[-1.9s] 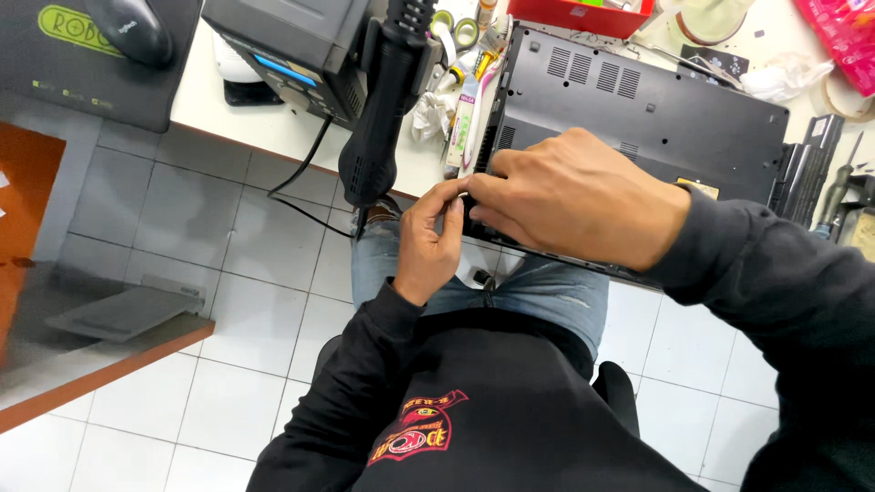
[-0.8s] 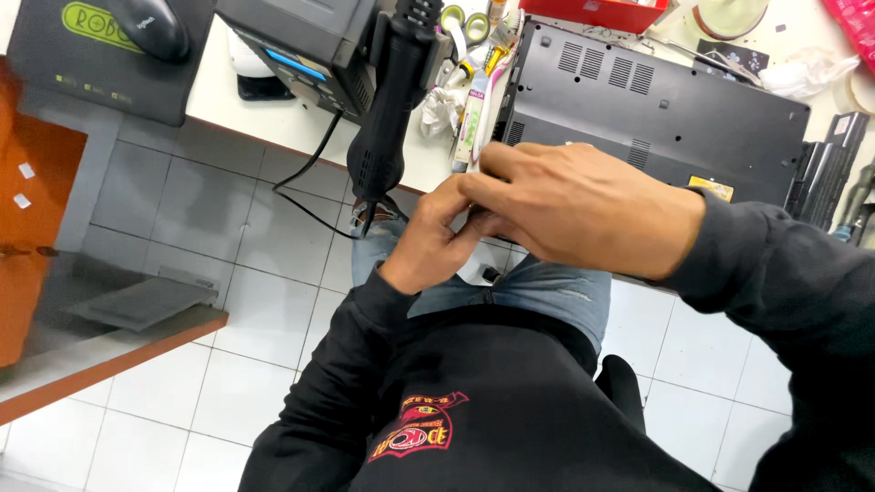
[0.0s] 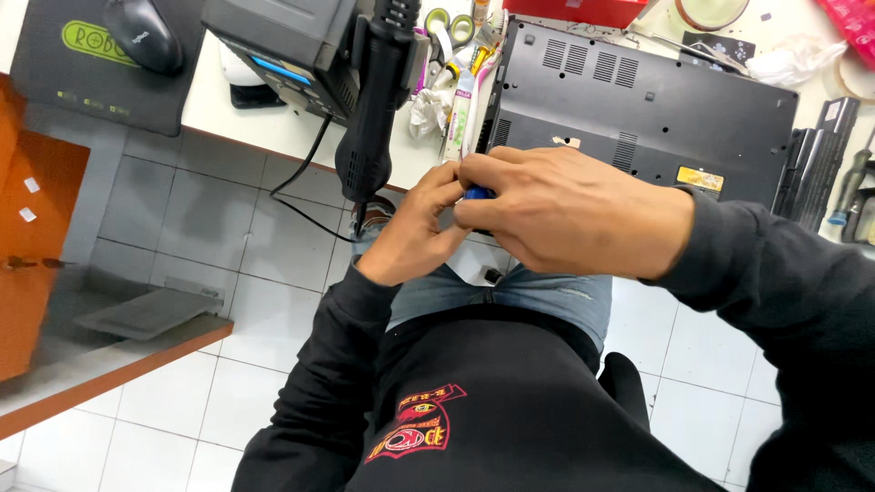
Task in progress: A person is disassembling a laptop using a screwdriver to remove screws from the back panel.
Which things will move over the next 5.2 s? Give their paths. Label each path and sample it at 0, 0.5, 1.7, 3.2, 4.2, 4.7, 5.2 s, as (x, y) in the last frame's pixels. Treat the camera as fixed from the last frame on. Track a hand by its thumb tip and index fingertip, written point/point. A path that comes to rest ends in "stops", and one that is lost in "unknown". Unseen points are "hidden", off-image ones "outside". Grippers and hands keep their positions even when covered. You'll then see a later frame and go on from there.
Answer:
blue and black screwdriver: (477, 194) (485, 168) hidden (482, 190) (497, 176) (519, 151) (534, 125)
left hand: (476, 214)/(487, 205) (480, 201)/(484, 196) (476, 199)/(489, 190) (479, 221)/(482, 189) (456, 200)/(474, 184) (477, 204)/(479, 196) (460, 181)/(467, 180)
right hand: (498, 222)/(498, 223) (469, 204)/(481, 190) (464, 203)/(458, 182) (486, 199)/(495, 185) (508, 193)/(489, 173) (516, 167)/(512, 138) (544, 118)/(543, 98)

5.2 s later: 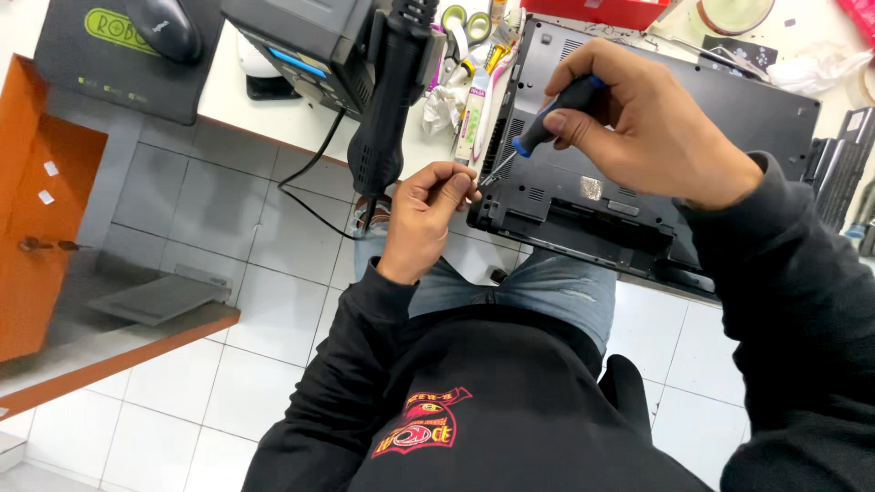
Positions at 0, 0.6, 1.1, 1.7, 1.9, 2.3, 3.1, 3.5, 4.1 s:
blue and black screwdriver: (544, 126) (549, 130) (551, 132) (547, 131) (542, 144) (524, 160) (546, 144) (533, 147) (484, 191)
left hand: (468, 180)/(475, 179) (472, 171)/(485, 169) (476, 175)/(486, 171) (480, 173)/(488, 165) (455, 171)/(474, 164) (466, 207)/(472, 196) (491, 208)/(495, 194) (478, 198)/(490, 192) (455, 215)/(469, 191)
right hand: (555, 119)/(554, 99) (553, 114)/(564, 99) (551, 116)/(563, 103) (551, 116)/(558, 92) (535, 135)/(543, 110) (516, 164)/(525, 141) (540, 127)/(555, 111) (525, 130)/(535, 100) (473, 194)/(490, 178)

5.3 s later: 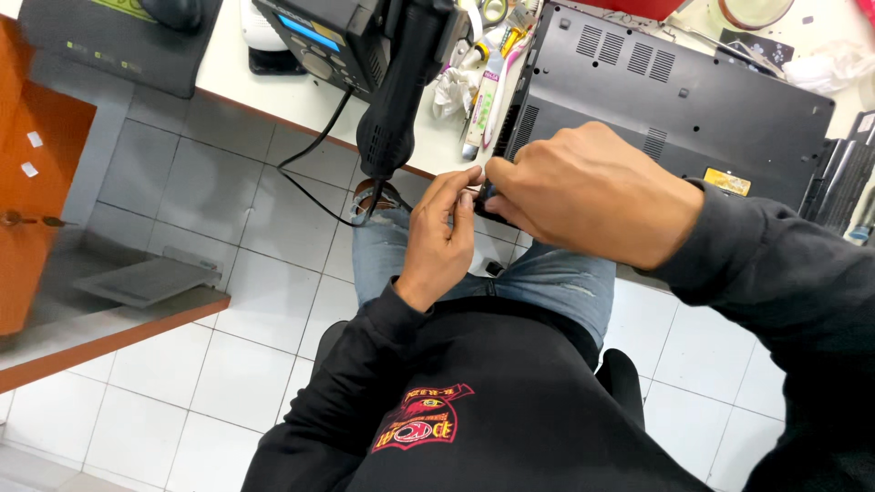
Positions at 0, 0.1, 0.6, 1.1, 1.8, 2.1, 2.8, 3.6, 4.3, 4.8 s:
blue and black screwdriver: (485, 194) (485, 193) (486, 189) (483, 183) (477, 178) (488, 171) (490, 167) (492, 163) (505, 175) (547, 133)
left hand: (466, 195)/(482, 168) (466, 193)/(484, 167) (490, 211)/(502, 188) (498, 207)/(499, 203) (494, 207)/(491, 198) (486, 204)/(479, 200) (481, 204)/(486, 198) (486, 193)/(490, 191) (493, 226)/(487, 174) (486, 191)/(484, 197)
right hand: (494, 202)/(536, 183) (500, 196)/(525, 197) (517, 204)/(488, 217) (527, 213)/(496, 220) (514, 197)/(484, 193) (508, 181)/(503, 184) (485, 210)/(493, 202) (493, 196)/(481, 172) (526, 184)/(525, 168) (560, 150)/(542, 115)

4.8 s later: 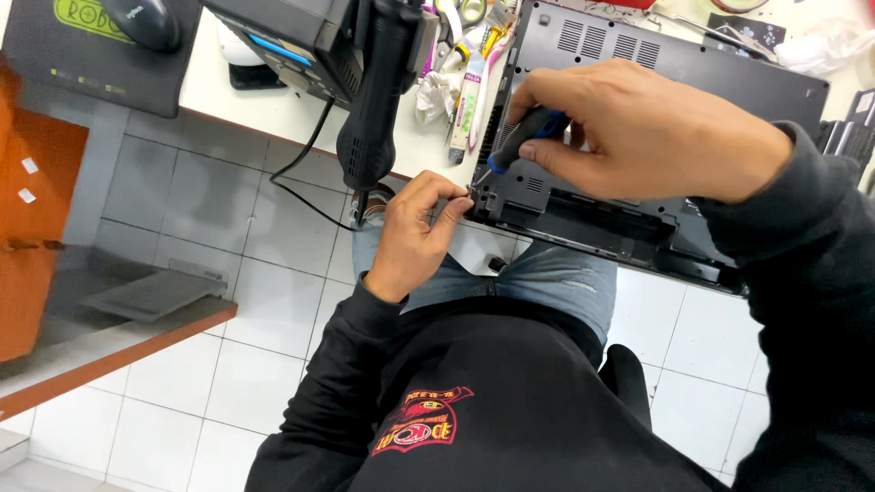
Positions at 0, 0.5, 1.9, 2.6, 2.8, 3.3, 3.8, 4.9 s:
blue and black screwdriver: (521, 139) (572, 135) (571, 193) (551, 222) hidden hidden hidden hidden
left hand: (467, 199)/(467, 204) (482, 176)/(494, 171) (480, 195)/(491, 175) (480, 196)/(492, 177) (479, 195)/(491, 176) (499, 229)/(496, 186) (505, 223)/(493, 178) (490, 224)/(516, 204)
right hand: (535, 156)/(515, 121) (586, 131)/(583, 112) (570, 197)/(577, 182) (533, 219)/(537, 207) (525, 220)/(536, 217) (500, 222)/(509, 192) (530, 213)/(494, 189) (502, 210)/(531, 205)

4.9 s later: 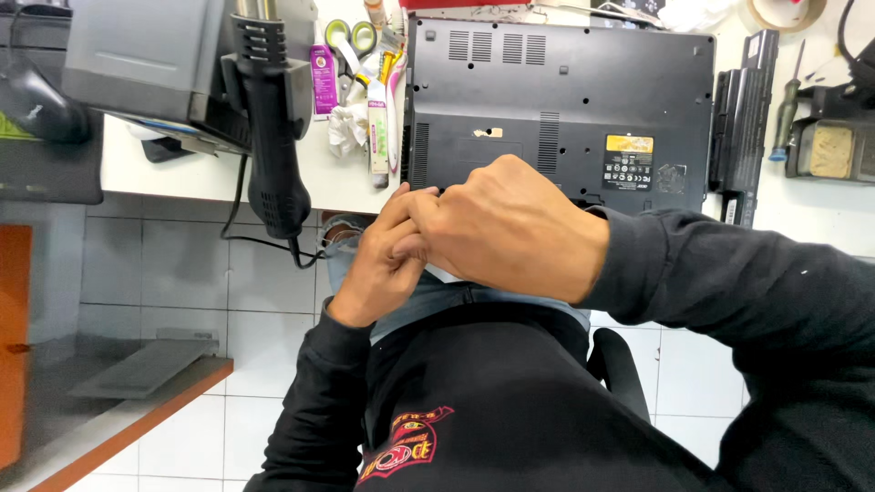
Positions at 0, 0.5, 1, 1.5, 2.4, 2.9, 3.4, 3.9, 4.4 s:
blue and black screwdriver: hidden (427, 222) (429, 219) (431, 217) (428, 226) (426, 230) (448, 216) (496, 174) (552, 144)
left hand: (425, 240)/(445, 216) (423, 248)/(444, 238) (435, 249)/(448, 210) (450, 243)/(454, 223) (440, 228)/(446, 208) (441, 229)/(444, 223) (447, 236)/(439, 232) (417, 218)/(422, 193) (477, 211)/(475, 213)
right hand: (425, 227)/(451, 217) (451, 248)/(442, 254) (423, 275)/(415, 229) (452, 232)/(422, 228) (459, 239)/(423, 241) (427, 256)/(419, 219) (418, 251)/(406, 188) (476, 192)/(488, 136) (567, 121)/(580, 92)

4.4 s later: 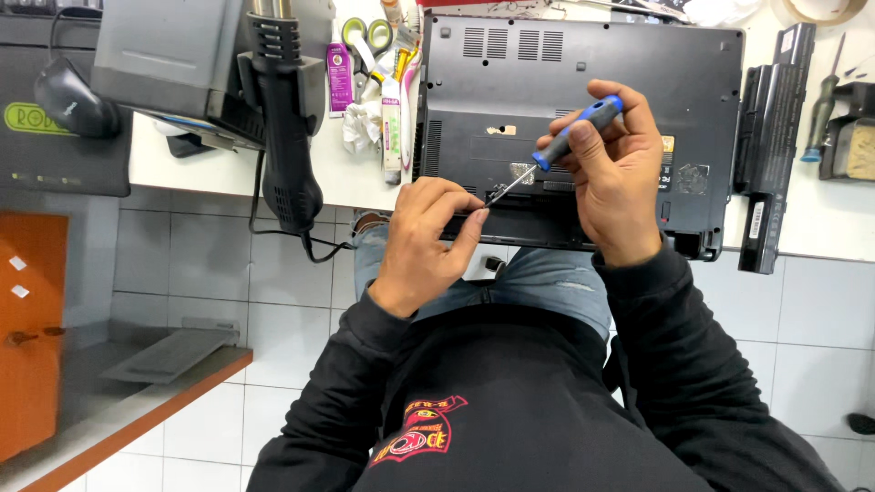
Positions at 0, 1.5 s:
blue and black screwdriver: (561, 145) (518, 190)
left hand: (483, 212)/(480, 214) (438, 207)/(442, 173)
right hand: (575, 122)/(590, 92) (500, 194)/(529, 136)

